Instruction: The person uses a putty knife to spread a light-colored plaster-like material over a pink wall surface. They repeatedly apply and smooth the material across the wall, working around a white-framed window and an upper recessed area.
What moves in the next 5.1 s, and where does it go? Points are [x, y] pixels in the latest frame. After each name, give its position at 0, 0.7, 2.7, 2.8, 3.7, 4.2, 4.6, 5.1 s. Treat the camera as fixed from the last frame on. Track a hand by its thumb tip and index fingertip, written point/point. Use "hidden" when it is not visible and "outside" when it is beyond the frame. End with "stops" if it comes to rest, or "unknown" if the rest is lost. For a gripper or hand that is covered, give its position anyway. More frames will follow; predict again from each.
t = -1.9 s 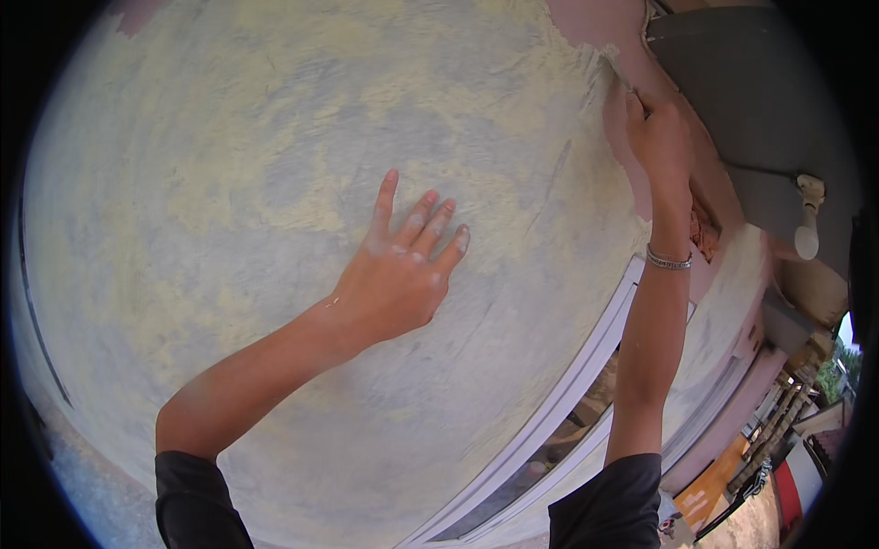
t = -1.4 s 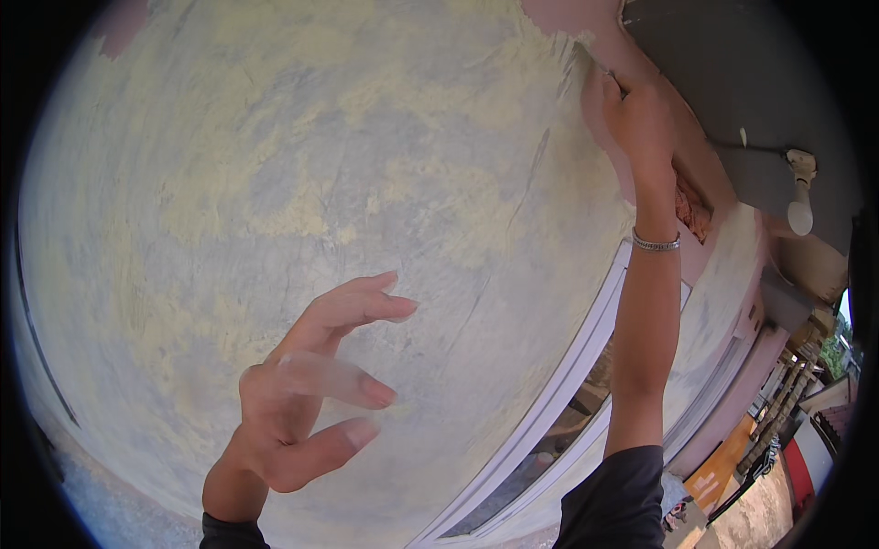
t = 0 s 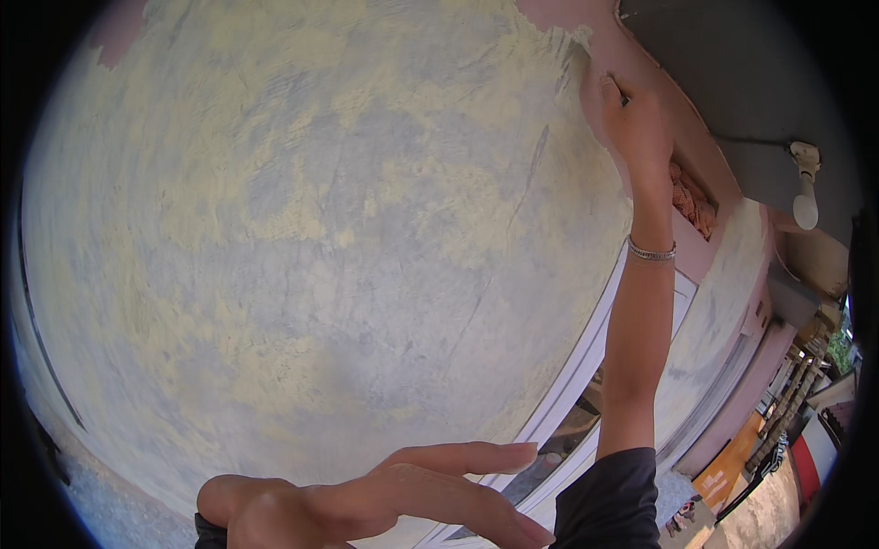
metal putty knife with dark handle: [613, 80] [613, 65] outside outside [512, 446] [526, 437] stops
left hand: outside [376, 374]/[408, 318] [393, 506]/[395, 501] [400, 505]/[402, 500] [513, 426]/[521, 437] [525, 413]/[530, 428] stops
right hand: [605, 72]/[611, 80] [612, 77]/[608, 84] outside outside [509, 474]/[508, 454] [528, 462]/[523, 444] stops

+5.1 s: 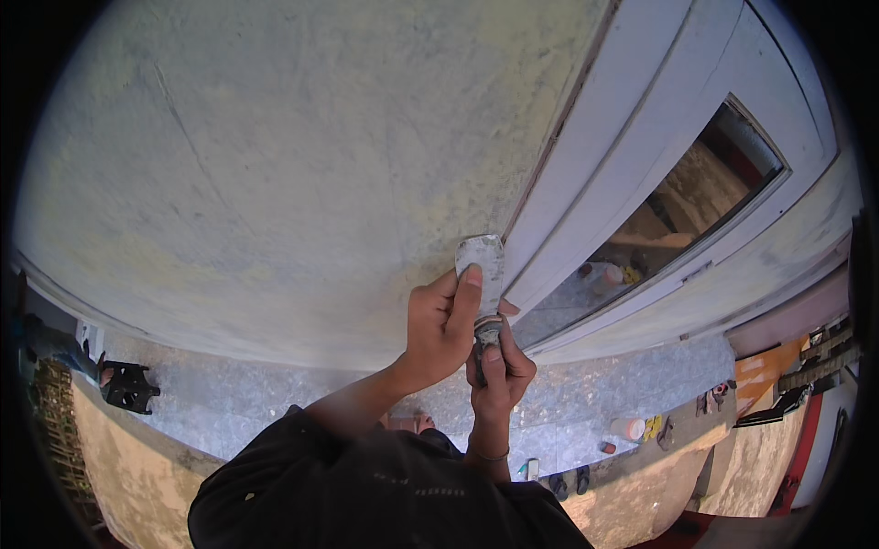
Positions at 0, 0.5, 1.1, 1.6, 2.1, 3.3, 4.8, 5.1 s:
metal putty knife with dark handle: [486, 306] [480, 283] [486, 296] [490, 279] [489, 278] [507, 331] hidden hidden
left hand: [473, 271]/[485, 294] [469, 256]/[490, 278] [477, 253]/[496, 279] [477, 239]/[498, 269] [471, 240]/[496, 264] [502, 302]/[522, 246] [138, 157]/[130, 116] [102, 155]/[93, 113]
right hand: [492, 346]/[489, 311] [481, 325]/[490, 289] [486, 334]/[499, 298] [488, 327]/[500, 289] [484, 332]/[499, 292] [502, 372]/[515, 324] unknown

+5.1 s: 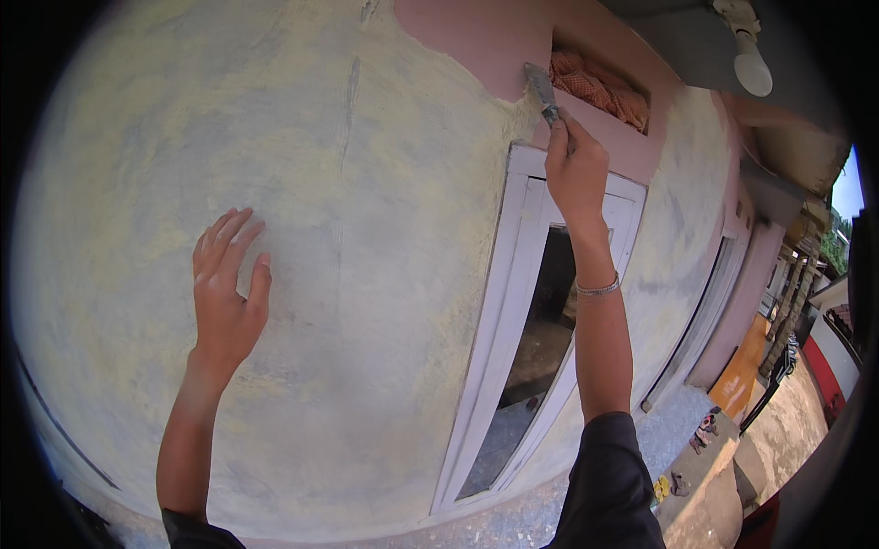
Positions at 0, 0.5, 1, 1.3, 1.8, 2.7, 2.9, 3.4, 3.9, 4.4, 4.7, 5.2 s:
metal putty knife with dark handle: [548, 106] [547, 119] [534, 141] [534, 140] [529, 133] [537, 137] [540, 132] [535, 126] [534, 150] [538, 137] stops
left hand: [257, 257]/[259, 225] [274, 243]/[264, 197] [279, 236]/[268, 194] [367, 194]/[368, 144] [442, 149]/[441, 94] [440, 137]/[437, 96] [437, 138]/[434, 98] [430, 134]/[427, 95] [431, 134]/[432, 96] stops
right hand: [558, 122]/[558, 108] [560, 145]/[557, 133] [548, 165]/[544, 156] [546, 166]/[544, 157] [542, 157]/[541, 149] [552, 155]/[549, 147] [551, 154]/[549, 146] [550, 140]/[547, 132] [542, 182]/[552, 159] [548, 158]/[550, 140] [540, 152]/[545, 131] [541, 157]/[544, 136]

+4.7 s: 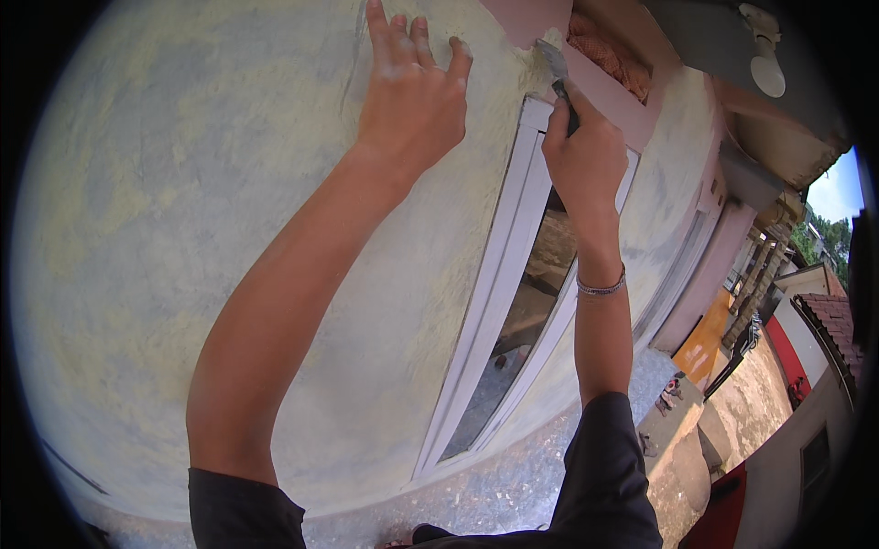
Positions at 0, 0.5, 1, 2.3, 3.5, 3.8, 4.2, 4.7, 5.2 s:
metal putty knife with dark handle: [559, 82] [559, 88] [560, 86] [560, 78] [562, 71] [563, 69] [564, 64] [570, 44] [573, 42]
right hand: [559, 107]/[563, 87] [561, 113]/[564, 92] [561, 111]/[562, 93] [562, 101]/[567, 83] [567, 95]/[568, 78] [566, 87]/[568, 71] [568, 76]/[571, 63] [573, 63]/[577, 48] [579, 51]/[582, 37]

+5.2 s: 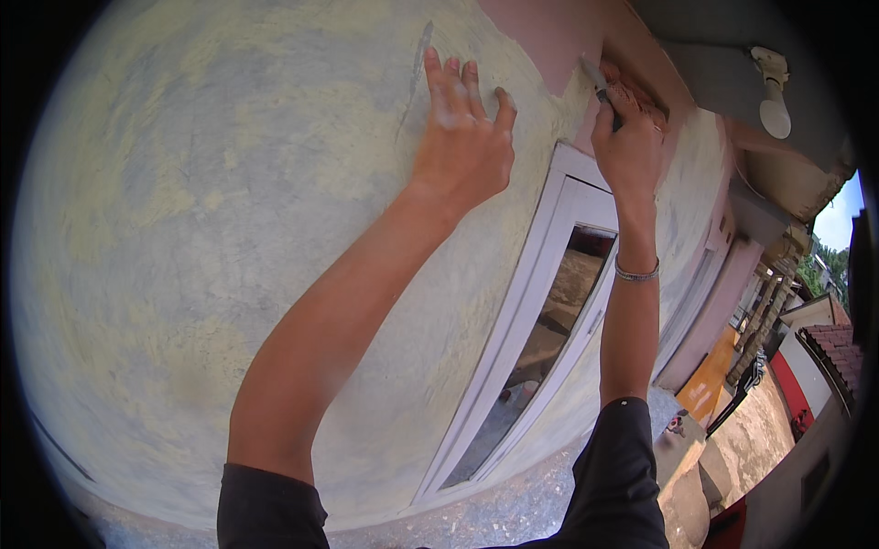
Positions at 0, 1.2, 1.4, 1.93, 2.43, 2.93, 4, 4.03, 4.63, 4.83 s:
metal putty knife with dark handle: [602, 91] [605, 72] [604, 75] [600, 101] [604, 103] [608, 78] [602, 99] [602, 104] [606, 87] [607, 86]
right hand: [607, 100]/[609, 86] [613, 85]/[614, 74] [611, 86]/[614, 77] [604, 117]/[609, 98] [609, 112]/[610, 99] [613, 93]/[613, 77] [606, 111]/[607, 100] [606, 114]/[606, 103] [608, 101]/[611, 92] [611, 101]/[613, 85]

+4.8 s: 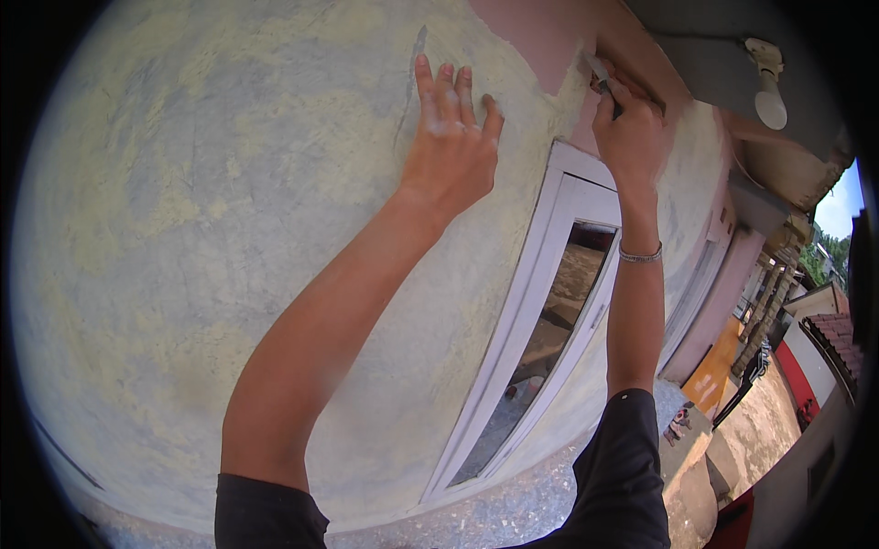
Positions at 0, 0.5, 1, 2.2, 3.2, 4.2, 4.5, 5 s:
metal putty knife with dark handle: [603, 82] [599, 88] [604, 76] [536, 389] [584, 164] [600, 126] [592, 120] [585, 125]
left hand: [480, 134]/[481, 97] [482, 135]/[480, 100] [481, 137]/[479, 98] [370, 495]/[362, 482] [374, 456]/[373, 445] [357, 197]/[364, 154] [371, 190]/[371, 146] [383, 185]/[387, 137]
right hand: [607, 97]/[608, 82] [604, 101]/[605, 90] [603, 93]/[605, 79] [546, 398]/[541, 385] [588, 197]/[597, 171] [616, 138]/[605, 119] [613, 134]/[603, 116] [601, 139]/[589, 118]

